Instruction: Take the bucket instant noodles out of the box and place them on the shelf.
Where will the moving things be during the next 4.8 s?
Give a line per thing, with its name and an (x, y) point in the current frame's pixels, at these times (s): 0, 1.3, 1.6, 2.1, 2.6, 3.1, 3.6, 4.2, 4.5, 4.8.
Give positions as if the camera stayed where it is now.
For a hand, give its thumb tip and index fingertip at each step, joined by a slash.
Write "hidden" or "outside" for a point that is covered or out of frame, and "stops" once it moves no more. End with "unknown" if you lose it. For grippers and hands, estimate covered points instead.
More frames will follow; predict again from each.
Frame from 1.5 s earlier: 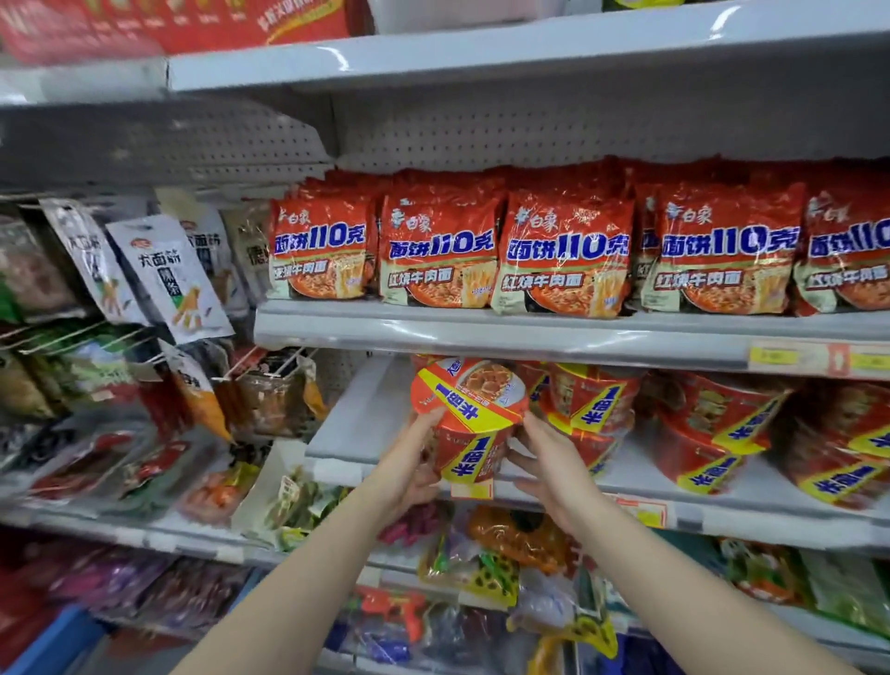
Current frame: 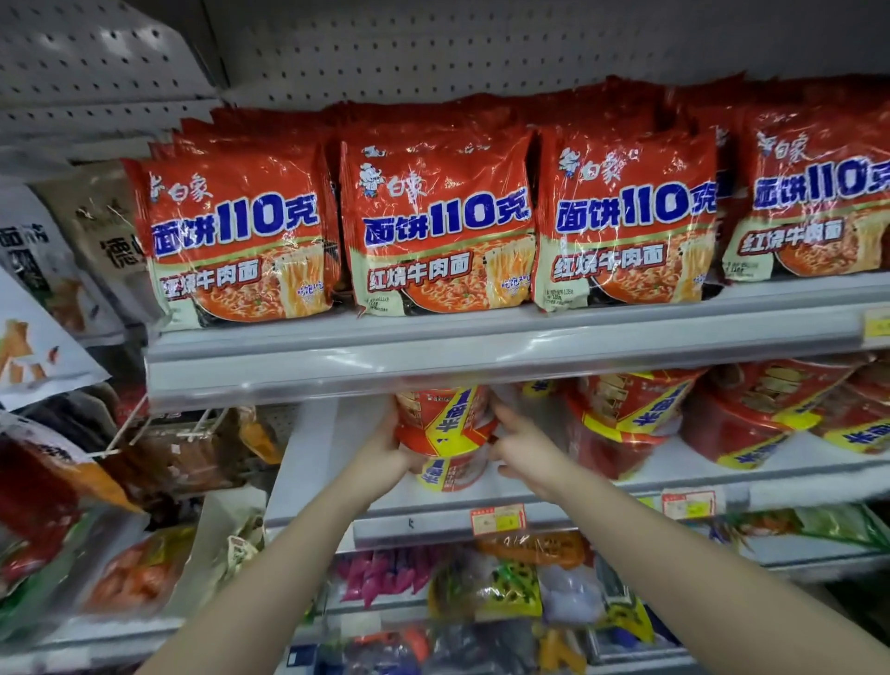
stack of two red instant noodle buckets: (626, 418) (626, 418) (622, 419) (593, 430) (563, 429) stops
stack of two red instant noodle buckets: (855, 411) (855, 411) (855, 411) (855, 411) (855, 411) (855, 411) (855, 411) (855, 411) (875, 396) (881, 399)
left hand: (421, 473)/(421, 397) (513, 501)/(489, 489) (649, 454)/(599, 392) (583, 456)/(567, 397) (565, 479)/(550, 469) (769, 437)/(737, 377) (756, 435)/(711, 368) (877, 473)/(826, 420) outside/(874, 351) outside/(832, 385)
right hand: (481, 446)/(476, 393) (596, 485)/(574, 461) (683, 457)/(672, 440) (676, 460)/(657, 405) (692, 482)/(661, 443) (817, 439)/(811, 413) (790, 437)/(794, 385) outside outside outside

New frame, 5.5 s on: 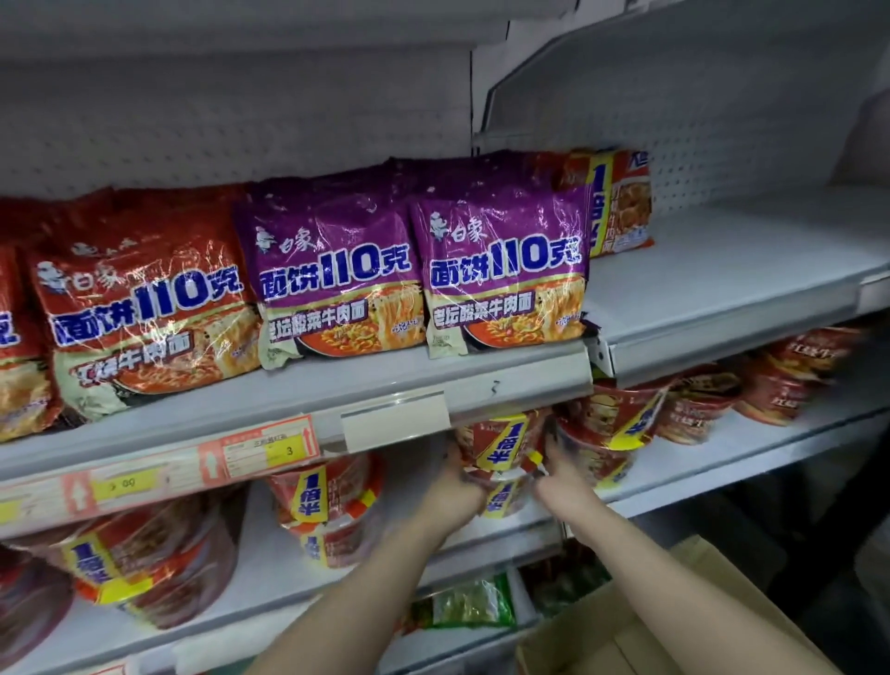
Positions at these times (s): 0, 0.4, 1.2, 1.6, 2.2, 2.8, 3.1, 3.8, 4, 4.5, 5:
left hand: (502, 487)/(479, 442) (492, 555)/(480, 535) (511, 338)/(485, 208) (507, 338)/(480, 210) (336, 346)/(306, 229) (288, 336)/(227, 202) (157, 386)/(99, 253) (104, 382)/(32, 244) outside outside outside
right hand: (531, 477)/(540, 421) (533, 499)/(532, 464) (509, 322)/(518, 211) (503, 314)/(522, 211) (361, 338)/(363, 216) (318, 352)/(327, 225) (212, 384)/(175, 255) (142, 381)/(153, 264) (19, 405)/outside outside outside

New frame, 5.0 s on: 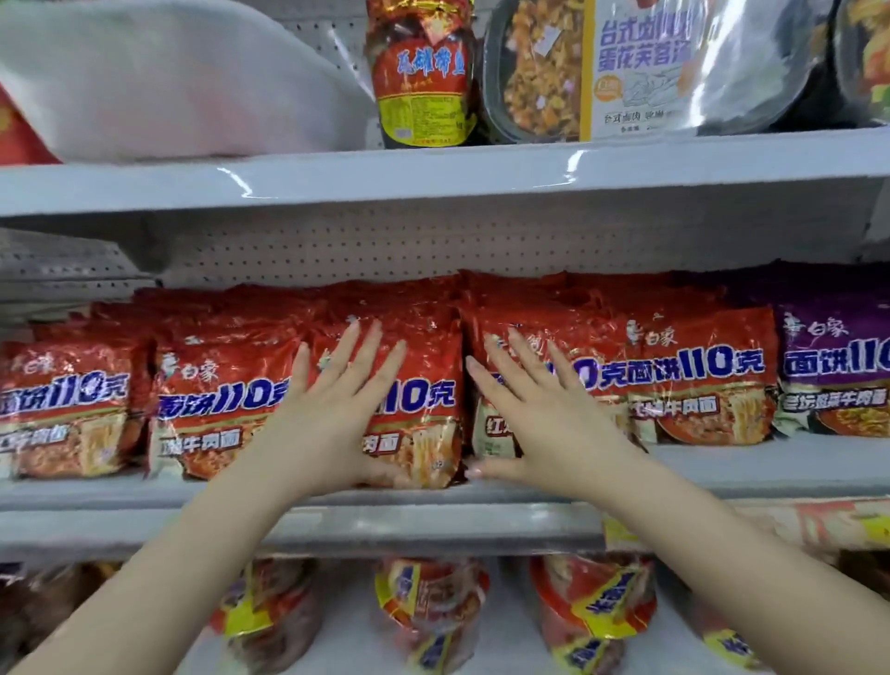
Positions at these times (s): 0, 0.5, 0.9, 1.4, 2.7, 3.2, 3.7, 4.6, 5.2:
left hand: (413, 469)/(400, 333) (366, 450)/(356, 355) (365, 451)/(345, 355) (217, 490)/(174, 391) (52, 461)/(66, 384) (82, 456)/(77, 370) (238, 433)/(243, 346) (640, 450)/(632, 389) outside
right hand: (466, 468)/(468, 350) (395, 458)/(395, 353) (379, 452)/(396, 350) (303, 491)/(313, 382) (81, 442)/(72, 366) (101, 441)/(86, 365) (289, 439)/(315, 358) (701, 512)/(736, 411) unknown

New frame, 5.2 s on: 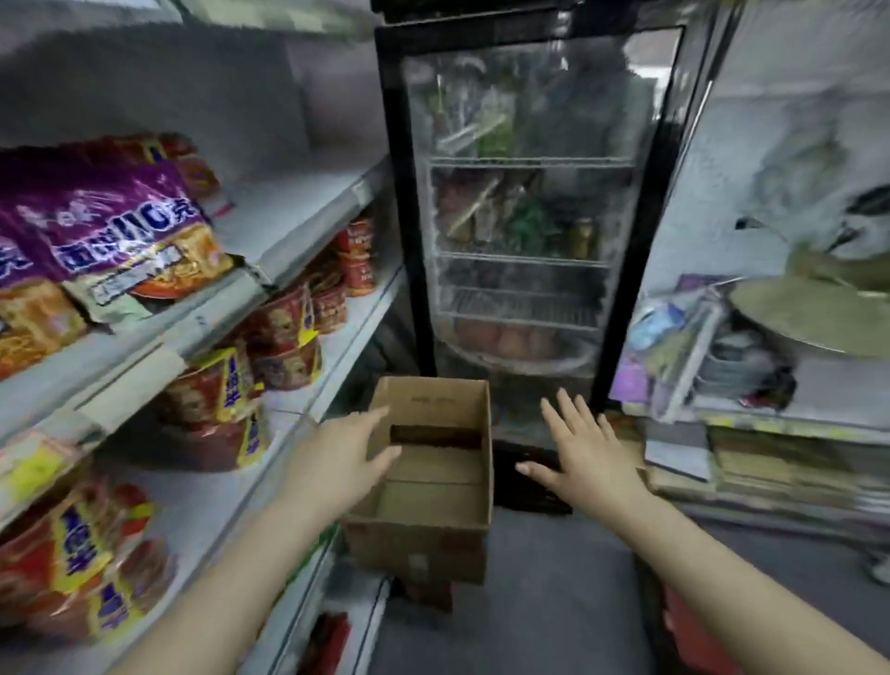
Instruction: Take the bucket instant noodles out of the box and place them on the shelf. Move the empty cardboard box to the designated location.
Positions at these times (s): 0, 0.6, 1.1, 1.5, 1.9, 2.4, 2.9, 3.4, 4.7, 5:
open brown cardboard box: (424, 473) (424, 438) (426, 470) (435, 464) (443, 457) (452, 518) outside outside hidden hidden
left hand: (405, 440)/(394, 394) (382, 422)/(371, 419) (366, 460)/(360, 467) (373, 455)/(367, 463) (373, 465)/(368, 472) (371, 613)/(374, 601) outside unknown
right hand: (516, 457)/(544, 391) (476, 418)/(501, 413) (483, 447)/(489, 456) (496, 438)/(499, 446) (499, 416)/(503, 425) (482, 458)/(485, 461) (433, 604)/(441, 600) outside unknown

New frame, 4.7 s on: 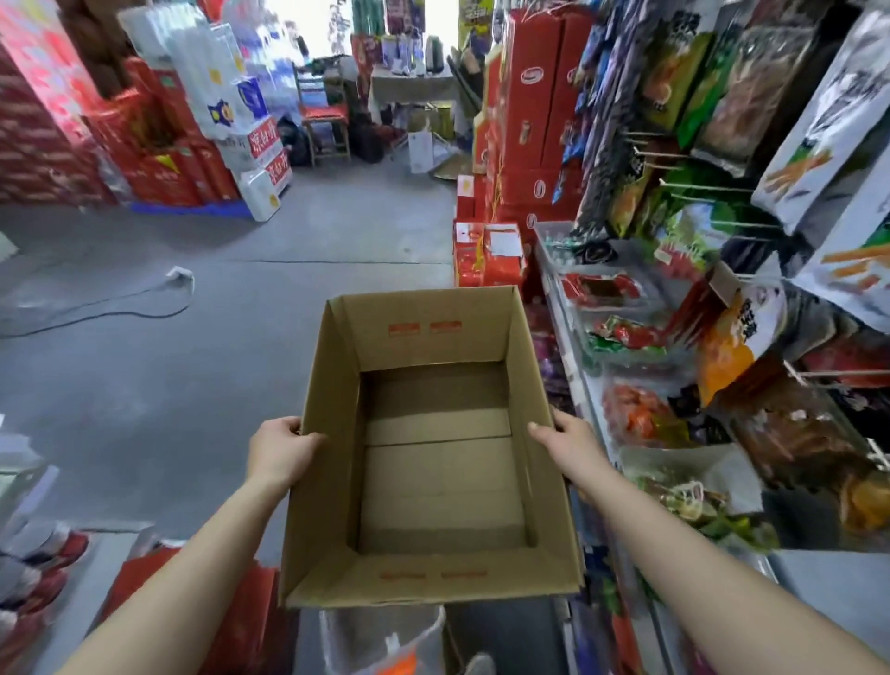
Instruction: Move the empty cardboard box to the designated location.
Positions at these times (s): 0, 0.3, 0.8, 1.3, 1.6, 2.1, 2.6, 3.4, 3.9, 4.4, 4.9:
open brown cardboard box: (434, 448) (428, 376) (412, 289) (380, 240) (344, 208) (308, 172) (283, 133) (273, 99) (284, 89) (290, 96) (304, 137)
left hand: (326, 429)/(327, 431) (328, 365)/(329, 369) (337, 291)/(339, 298) (318, 237)/(320, 244) (288, 204)/(285, 215) (260, 169)/(259, 172) (241, 133)/(238, 141) (242, 94)/(241, 97) (255, 87)/(252, 91) (268, 92)/(265, 95) (285, 133)/(285, 135)
right hand: (532, 423)/(542, 405) (508, 344)/(512, 332) (467, 260)/(464, 257) (427, 217)/(425, 213) (389, 187)/(388, 186) (345, 153)/(348, 156) (314, 114)/(315, 115) (298, 87)/(304, 90) (306, 77)/(311, 80) (312, 91)/(308, 88) (324, 134)/(322, 133)

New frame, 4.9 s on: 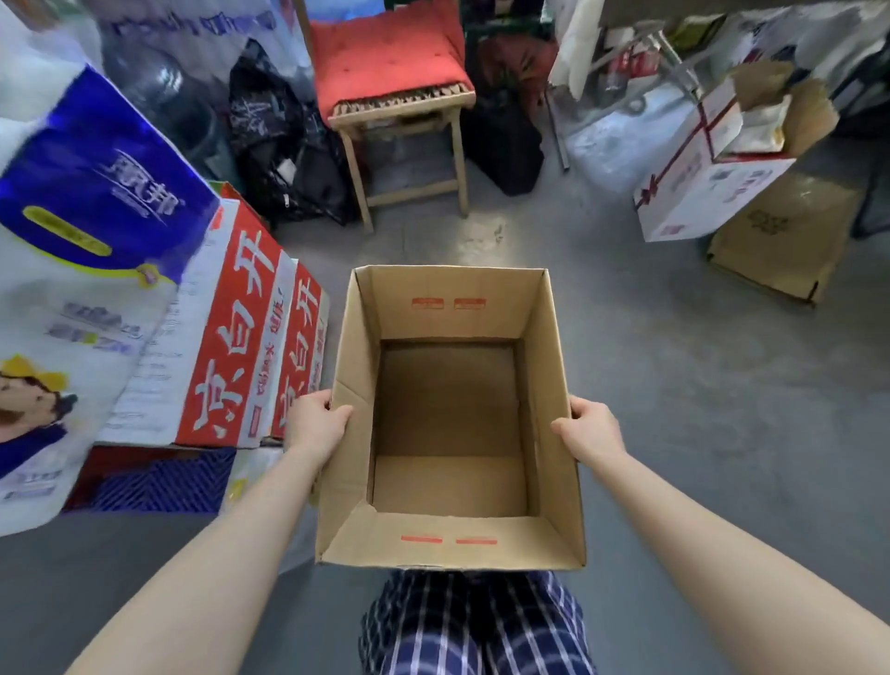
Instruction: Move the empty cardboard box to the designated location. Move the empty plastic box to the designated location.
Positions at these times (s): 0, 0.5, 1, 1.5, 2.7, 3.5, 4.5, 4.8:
left hand: (352, 402)/(351, 406) (370, 431)/(354, 417) (455, 397)/(429, 363) unknown
right hand: (563, 428)/(540, 408) (517, 431)/(523, 421) (634, 417)/(646, 381) unknown

